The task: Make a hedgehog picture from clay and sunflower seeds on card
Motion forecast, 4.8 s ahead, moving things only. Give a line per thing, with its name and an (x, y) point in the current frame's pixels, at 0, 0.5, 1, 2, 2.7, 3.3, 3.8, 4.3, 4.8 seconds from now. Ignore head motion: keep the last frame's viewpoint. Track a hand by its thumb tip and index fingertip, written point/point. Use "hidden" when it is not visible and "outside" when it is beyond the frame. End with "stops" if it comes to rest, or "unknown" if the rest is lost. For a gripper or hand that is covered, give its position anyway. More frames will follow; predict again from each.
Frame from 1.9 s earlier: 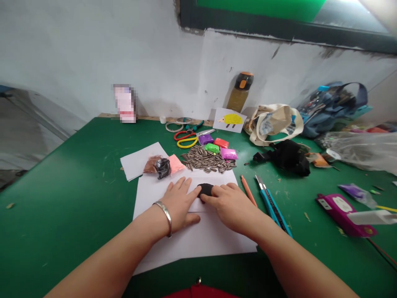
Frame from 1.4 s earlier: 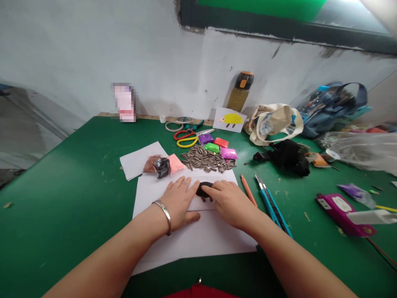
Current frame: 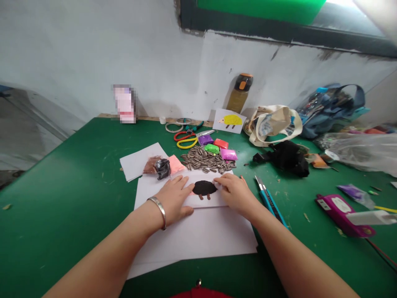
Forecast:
right hand: (225, 188)/(212, 182) (215, 188)/(203, 182) (207, 187)/(199, 185) (214, 189)/(201, 183) (222, 189)/(215, 196) (220, 187)/(208, 187) (207, 170)/(206, 174) (205, 170)/(204, 172) (210, 173)/(211, 174)

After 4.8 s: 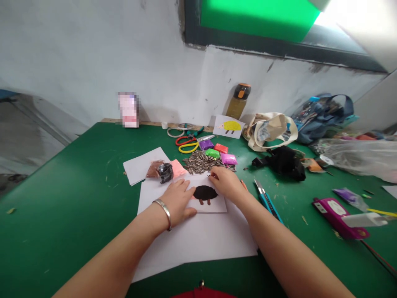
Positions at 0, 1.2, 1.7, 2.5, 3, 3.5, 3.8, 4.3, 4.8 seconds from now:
striped sunflower seed: (210, 175) (197, 189) (197, 189) (197, 188) (197, 188) (197, 188) (196, 189) (195, 190) (194, 193)
left hand: (195, 211)/(195, 193) (195, 205)/(193, 199) (195, 206)/(194, 197) (193, 205)/(191, 200) stops
right hand: (212, 177)/(212, 178) (201, 187)/(199, 192) (198, 188)/(198, 192) (201, 188)/(199, 192) (200, 188)/(199, 192) (199, 189)/(198, 194) (198, 189)/(197, 194) (197, 189)/(196, 194) (195, 192)/(197, 198)

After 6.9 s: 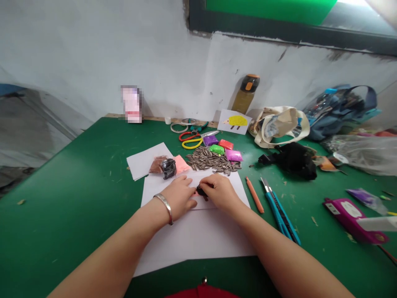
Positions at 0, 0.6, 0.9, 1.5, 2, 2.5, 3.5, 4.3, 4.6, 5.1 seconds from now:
striped sunflower seed: hidden hidden hidden (216, 172) (216, 172) (216, 173) (203, 189) stops
right hand: (204, 185)/(205, 196) (202, 185)/(203, 194) (202, 185)/(203, 194) (224, 174)/(218, 174) (223, 171)/(217, 171) (222, 172)/(219, 173) (207, 189)/(205, 196) stops

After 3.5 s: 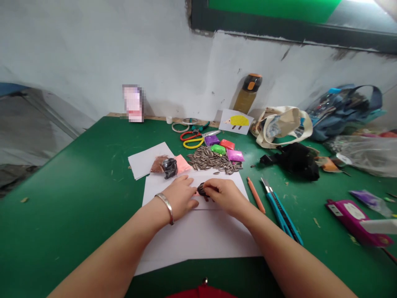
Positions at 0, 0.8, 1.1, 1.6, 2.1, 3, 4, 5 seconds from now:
right hand: (208, 189)/(206, 196) (206, 188)/(204, 195) (205, 189)/(204, 195) (206, 189)/(204, 195) (206, 189)/(205, 194) (211, 188)/(211, 196) (207, 187)/(210, 195) (220, 171)/(215, 174)

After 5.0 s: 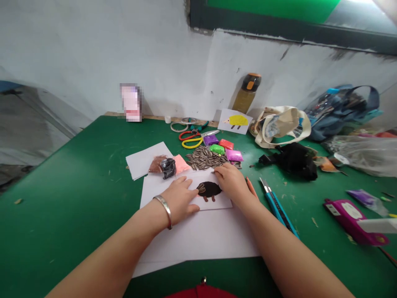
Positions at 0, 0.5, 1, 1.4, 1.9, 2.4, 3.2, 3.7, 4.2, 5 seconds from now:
striped sunflower seed: (213, 172) (206, 188) (202, 189) stops
striped sunflower seed: hidden hidden hidden hidden hidden hidden hidden hidden (224, 169) (213, 175)
right hand: (219, 171)/(214, 174) (213, 189)/(210, 195) (208, 189)/(206, 191) (207, 189)/(204, 191) (207, 189)/(205, 189) (206, 183)/(211, 192) (204, 185)/(208, 193) (226, 170)/(223, 174) (228, 170)/(225, 172) (217, 176)/(211, 176)

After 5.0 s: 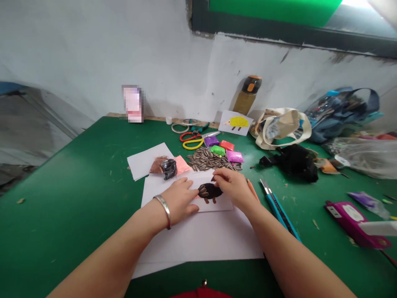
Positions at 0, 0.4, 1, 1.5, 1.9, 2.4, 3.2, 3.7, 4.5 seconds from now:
striped sunflower seed: (213, 176) (208, 183) (206, 184) (206, 185) (206, 185) (205, 186) stops
striped sunflower seed: hidden hidden hidden (230, 175) (230, 175) (230, 175) (230, 175) (230, 175) (209, 183)
right hand: (218, 177)/(212, 178) (213, 182)/(207, 189) (211, 184)/(207, 190) (210, 185)/(208, 192) (210, 185)/(207, 192) (209, 185)/(206, 189) (210, 185)/(207, 187) (209, 184)/(206, 187) (213, 181)/(207, 182)

